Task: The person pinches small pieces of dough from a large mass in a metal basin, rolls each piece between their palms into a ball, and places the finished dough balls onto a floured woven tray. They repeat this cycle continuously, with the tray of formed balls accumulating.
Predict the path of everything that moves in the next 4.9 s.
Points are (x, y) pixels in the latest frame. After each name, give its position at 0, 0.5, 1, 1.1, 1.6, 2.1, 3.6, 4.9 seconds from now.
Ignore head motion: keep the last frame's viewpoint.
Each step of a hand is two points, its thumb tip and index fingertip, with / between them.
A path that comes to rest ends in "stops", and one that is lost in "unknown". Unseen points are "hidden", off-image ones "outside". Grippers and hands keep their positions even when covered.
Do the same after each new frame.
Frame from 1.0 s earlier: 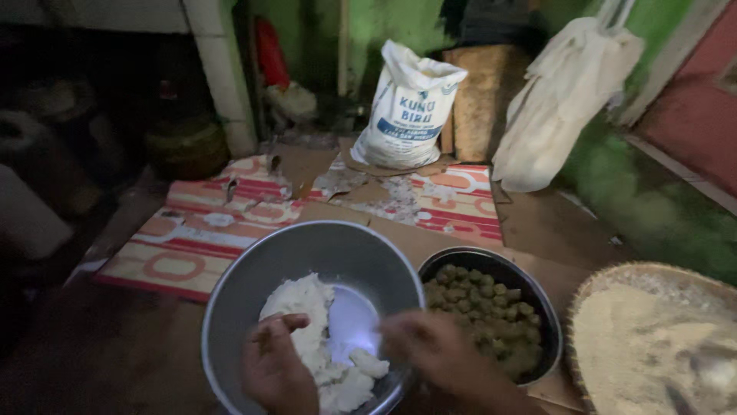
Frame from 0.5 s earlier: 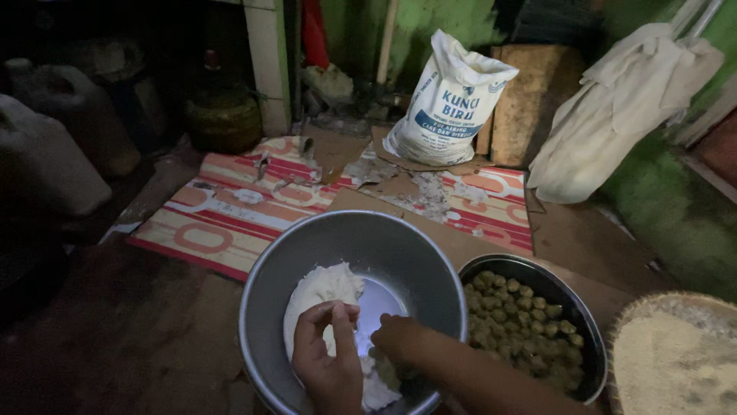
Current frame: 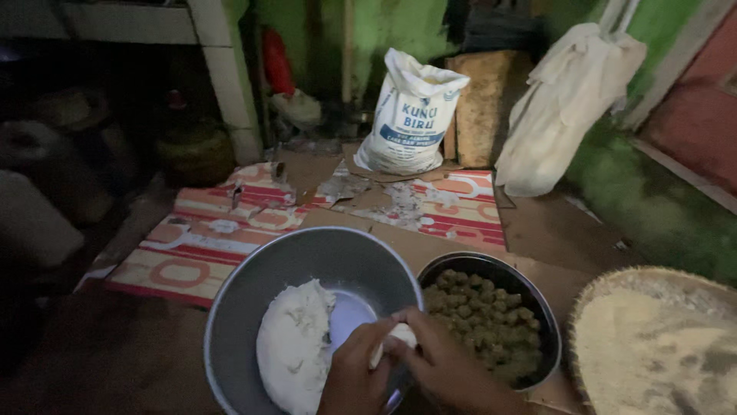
small white dough piece: (394, 341) (473, 346) hidden hidden hidden (448, 356) (445, 353) (461, 382)
left hand: (390, 353)/(389, 323) (387, 353)/(376, 310) (381, 370)/(419, 311) (374, 368)/(400, 314) (432, 355)/(456, 337) (421, 346)/(448, 326) (453, 362)/(448, 328) (470, 394)/(466, 350)
right hand: (396, 345)/(393, 330) (481, 314)/(471, 332) (376, 373)/(418, 318) (386, 369)/(416, 313) (465, 366)/(473, 315) (438, 360)/(424, 359) (464, 355)/(463, 327) (482, 357)/(449, 343)

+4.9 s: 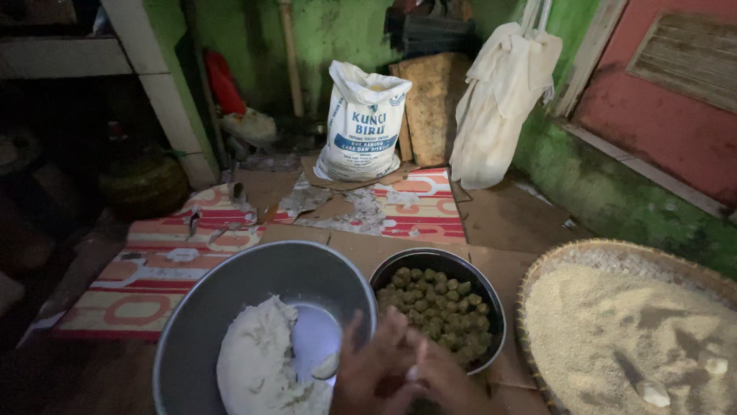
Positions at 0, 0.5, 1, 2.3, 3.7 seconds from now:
small white dough piece: (412, 372) (695, 340) stops
small white dough piece: (326, 367) (326, 367) (330, 371) hidden (366, 351)
left hand: (415, 381)/(406, 340) (188, 374)/(212, 350) (263, 342)/(260, 339) (293, 326)/(306, 295) (342, 344)/(368, 322)
right hand: (424, 345)/(398, 337) (397, 333)/(377, 323) (333, 373)/(328, 361) (374, 315)/(367, 313) (367, 360)/(355, 346)

